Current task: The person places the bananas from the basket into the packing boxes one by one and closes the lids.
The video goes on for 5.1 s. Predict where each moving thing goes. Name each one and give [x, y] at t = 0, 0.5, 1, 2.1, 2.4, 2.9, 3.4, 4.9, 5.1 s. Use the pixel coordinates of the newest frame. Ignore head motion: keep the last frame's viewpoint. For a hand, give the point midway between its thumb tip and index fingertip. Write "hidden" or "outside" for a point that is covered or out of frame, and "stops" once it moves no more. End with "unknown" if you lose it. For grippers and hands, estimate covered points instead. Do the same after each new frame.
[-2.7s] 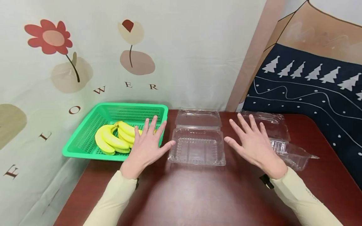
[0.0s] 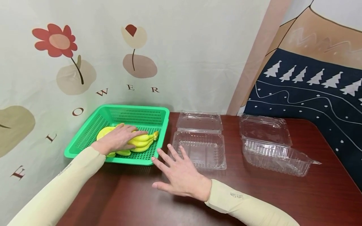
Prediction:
yellow banana bunch: [137, 140] [137, 135] [134, 128] [154, 128] [164, 131] [184, 137] [198, 144] [204, 150] [204, 151]
left hand: [136, 141] [132, 135] [128, 129] [149, 130] [159, 133] [178, 140] [193, 147] [205, 151] [205, 150]

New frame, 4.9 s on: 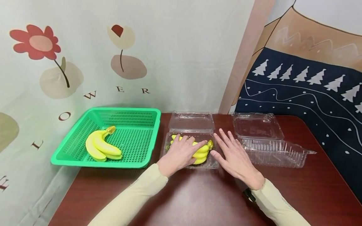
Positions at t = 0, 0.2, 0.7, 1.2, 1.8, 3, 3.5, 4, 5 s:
left hand: [197, 151] [197, 151] [193, 143] [171, 129] [164, 122] [163, 123] [163, 122] [161, 122] [159, 121]

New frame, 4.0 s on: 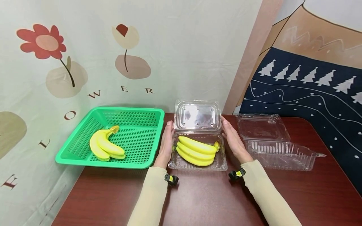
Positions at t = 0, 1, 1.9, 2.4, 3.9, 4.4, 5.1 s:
clear plastic clamshell box: [198, 144] [198, 145] [199, 148] [200, 151] stops
left hand: [165, 122] [162, 121] [163, 128] [164, 134] [168, 148] [169, 150] [170, 156]
right hand: [218, 119] [224, 121] [227, 129] [228, 135] [224, 152] [224, 155] [223, 156]

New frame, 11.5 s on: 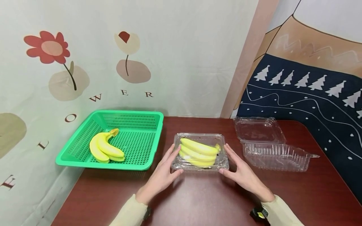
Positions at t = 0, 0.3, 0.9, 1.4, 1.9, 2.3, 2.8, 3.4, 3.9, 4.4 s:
yellow banana bunch: [199, 153] [198, 150] [197, 146] stops
left hand: [176, 159] [176, 156] [177, 152] [169, 146] [146, 137] [124, 129] [109, 127] [102, 129] [102, 132] [101, 137]
right hand: [216, 157] [216, 155] [216, 150] [216, 150] [206, 152] [191, 156] [173, 163] [152, 176] [143, 181] [139, 184]

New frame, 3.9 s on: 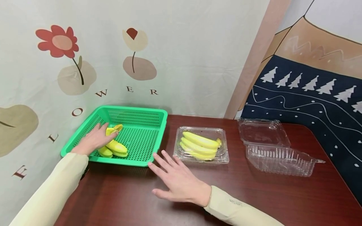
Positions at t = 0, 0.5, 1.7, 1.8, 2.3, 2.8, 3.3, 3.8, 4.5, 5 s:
yellow banana bunch: [110, 143] [110, 143] [114, 140] [114, 139] [111, 133] [111, 129] [115, 124] [125, 120] [155, 115] [190, 115]
left hand: [106, 128] [105, 132] [115, 132] [114, 131] [109, 125] [107, 122] [111, 118] [121, 115] [152, 109] [188, 111]
right hand: [145, 178] [141, 181] [143, 181] [145, 179] [171, 164] [207, 153] [244, 144] [281, 139] [306, 144] [292, 159]

